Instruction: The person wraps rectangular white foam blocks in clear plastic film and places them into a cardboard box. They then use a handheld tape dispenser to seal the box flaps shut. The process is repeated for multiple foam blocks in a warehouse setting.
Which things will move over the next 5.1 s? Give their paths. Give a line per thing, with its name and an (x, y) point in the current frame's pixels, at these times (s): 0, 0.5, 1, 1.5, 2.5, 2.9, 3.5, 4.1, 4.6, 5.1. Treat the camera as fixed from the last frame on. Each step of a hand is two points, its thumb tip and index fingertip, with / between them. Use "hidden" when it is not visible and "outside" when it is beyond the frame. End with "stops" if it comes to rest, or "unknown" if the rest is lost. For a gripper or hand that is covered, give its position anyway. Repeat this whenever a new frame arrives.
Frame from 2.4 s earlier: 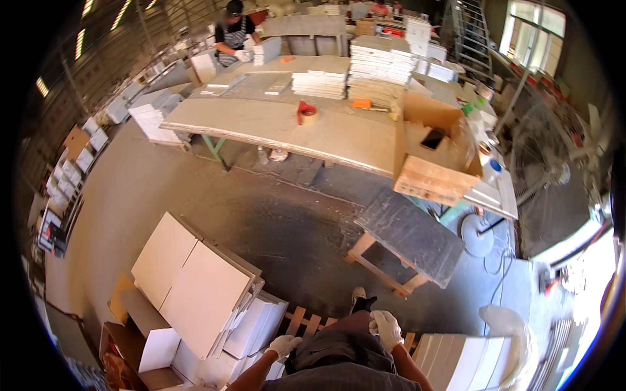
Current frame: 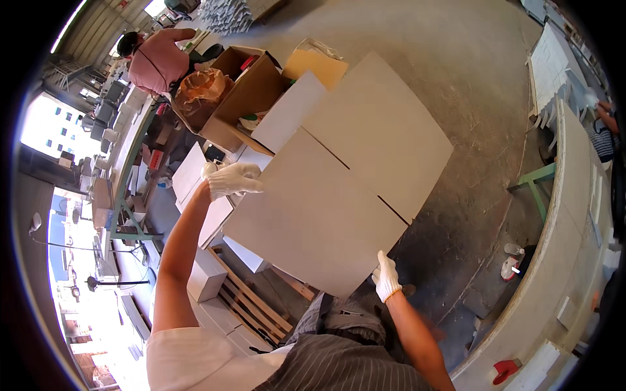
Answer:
white cardboard box: (344, 176) (501, 183) (593, 305) hidden (582, 301) (586, 299) (585, 320) (567, 299) (566, 284) (565, 288)
left hand: (264, 192)/(258, 186) (539, 327)/(560, 295) unknown
right hand: (381, 251)/(375, 259) (482, 262)/(480, 256) unknown

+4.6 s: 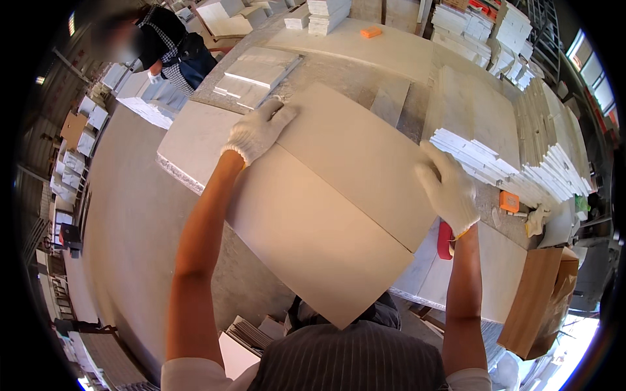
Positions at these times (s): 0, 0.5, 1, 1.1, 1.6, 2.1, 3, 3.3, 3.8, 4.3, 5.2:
white cardboard box: (335, 195) (341, 201) (347, 202) (348, 201) (348, 197) (345, 197) (334, 196) (334, 196) (334, 196) (328, 192) (333, 204)
red tape dispenser: (445, 240) (445, 240) (445, 240) (447, 238) (453, 231) (507, 223) (391, 226) (389, 225) (348, 202) (348, 201) (349, 195)
left hand: (296, 109)/(282, 111) (307, 115)/(289, 107) (311, 115)/(291, 112) (315, 117)/(293, 112) (319, 111)/(291, 112) (315, 116)/(290, 115) (369, 164)/(375, 182) (363, 167)/(367, 177) (245, 105)/(246, 112) (289, 160)/(290, 159) (301, 110)/(292, 119)
right hand: (426, 169)/(428, 147) (446, 166)/(448, 150) (419, 216)/(419, 193) (437, 220)/(429, 199) (438, 250)/(455, 236) (512, 262)/(504, 225) (390, 271)/(388, 217) (390, 267)/(385, 224) (357, 230)/(365, 198) (350, 223)/(363, 197) (352, 214)/(365, 198)

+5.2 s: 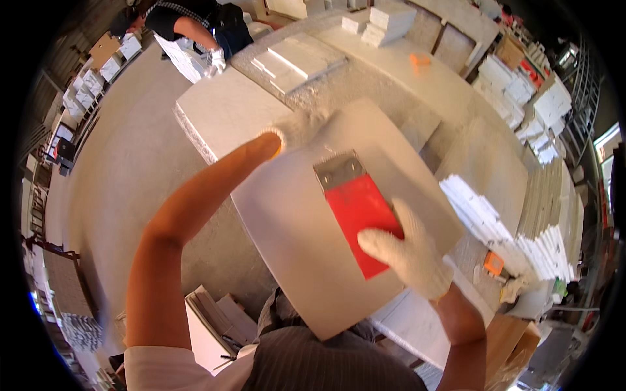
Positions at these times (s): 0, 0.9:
white cardboard box: (340, 215) (373, 237)
red tape dispenser: (358, 212) (421, 349)
left hand: (336, 114)/(323, 118) (328, 107)/(304, 104)
right hand: (358, 232)/(371, 220) (421, 361)/(425, 348)

